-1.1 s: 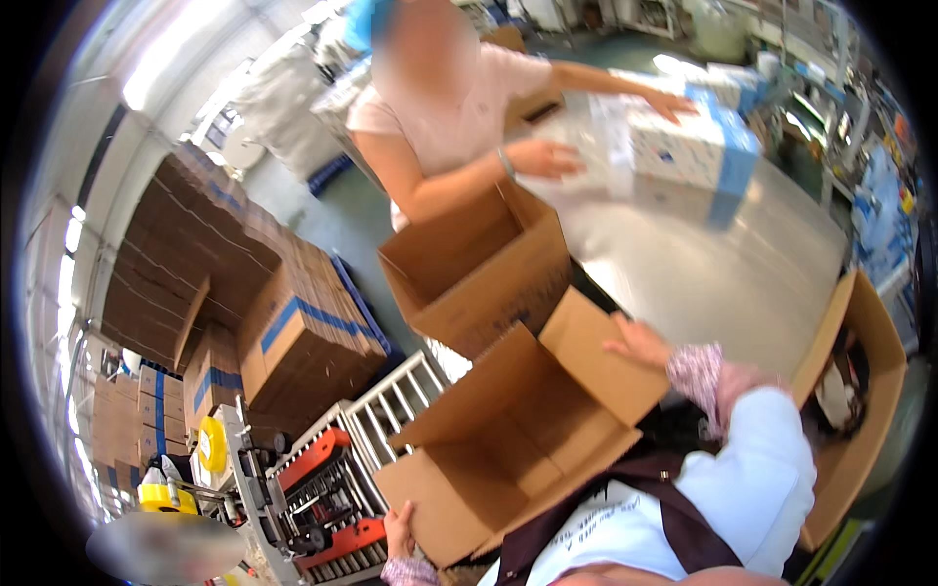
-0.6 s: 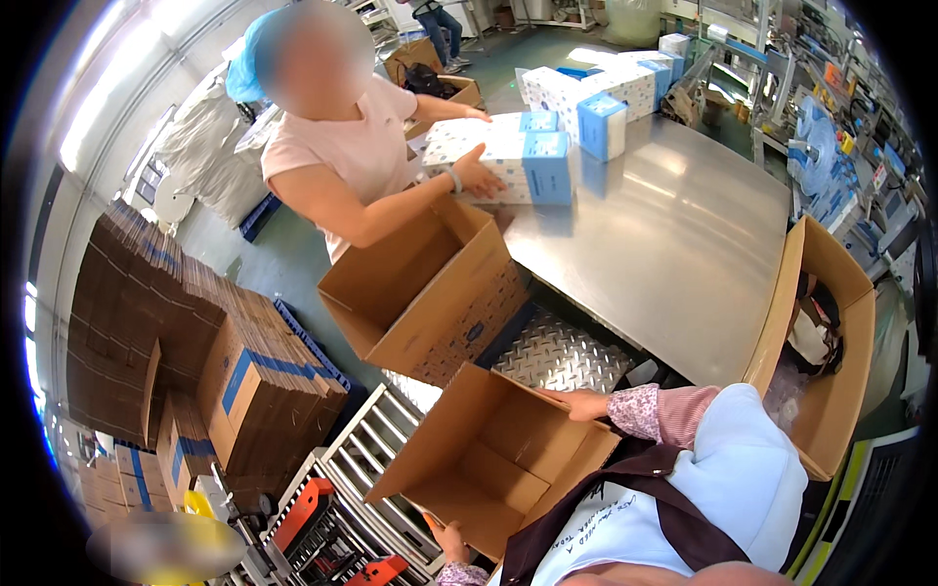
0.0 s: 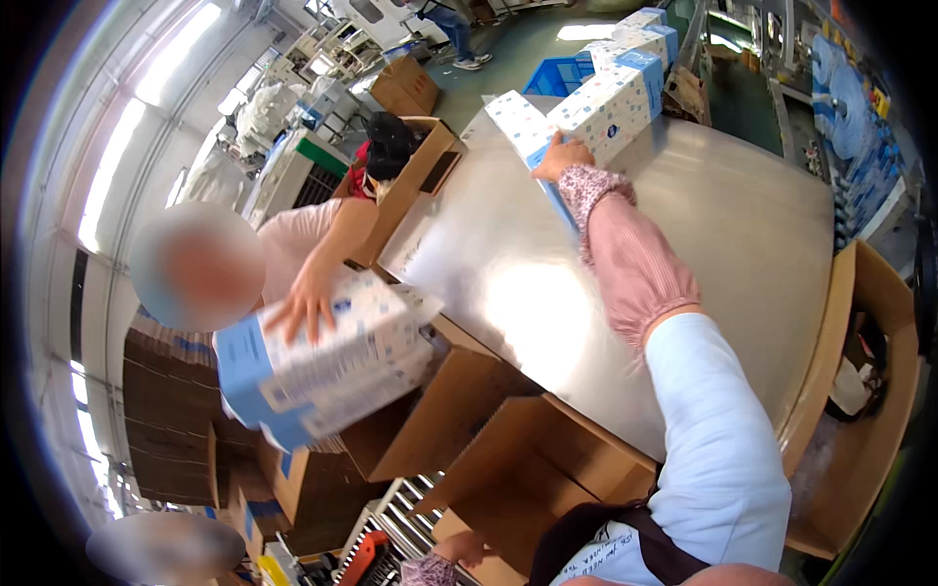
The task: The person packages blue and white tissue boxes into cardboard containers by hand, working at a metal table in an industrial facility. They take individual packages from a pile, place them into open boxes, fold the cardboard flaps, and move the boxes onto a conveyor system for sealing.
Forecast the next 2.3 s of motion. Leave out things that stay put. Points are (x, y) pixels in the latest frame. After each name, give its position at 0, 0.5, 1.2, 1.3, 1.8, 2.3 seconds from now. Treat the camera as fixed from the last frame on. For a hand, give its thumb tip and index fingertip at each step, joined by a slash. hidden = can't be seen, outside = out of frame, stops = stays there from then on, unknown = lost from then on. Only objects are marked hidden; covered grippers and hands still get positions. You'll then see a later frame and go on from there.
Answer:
blue and white tissue pack: (533, 144) (619, 249) (371, 454) (385, 496) (593, 487) hidden
blue and white tissue pack: (608, 110) (612, 118) (673, 233) (673, 264) (485, 501) (566, 481)
blue and white tissue pack: (630, 51) (630, 51) (630, 51) (630, 51) (630, 51) (607, 135)
left hand: (496, 539)/(500, 519) (604, 328)/(607, 255) (442, 521)/(402, 470) (443, 539)/(415, 504) (584, 490)/(578, 471) (556, 480)/(555, 461)
right hand: (544, 170)/(564, 130) (605, 135)/(569, 107) (700, 237)/(687, 166) (699, 260)/(684, 186) (527, 474)/(477, 481) (547, 205)/(545, 191)

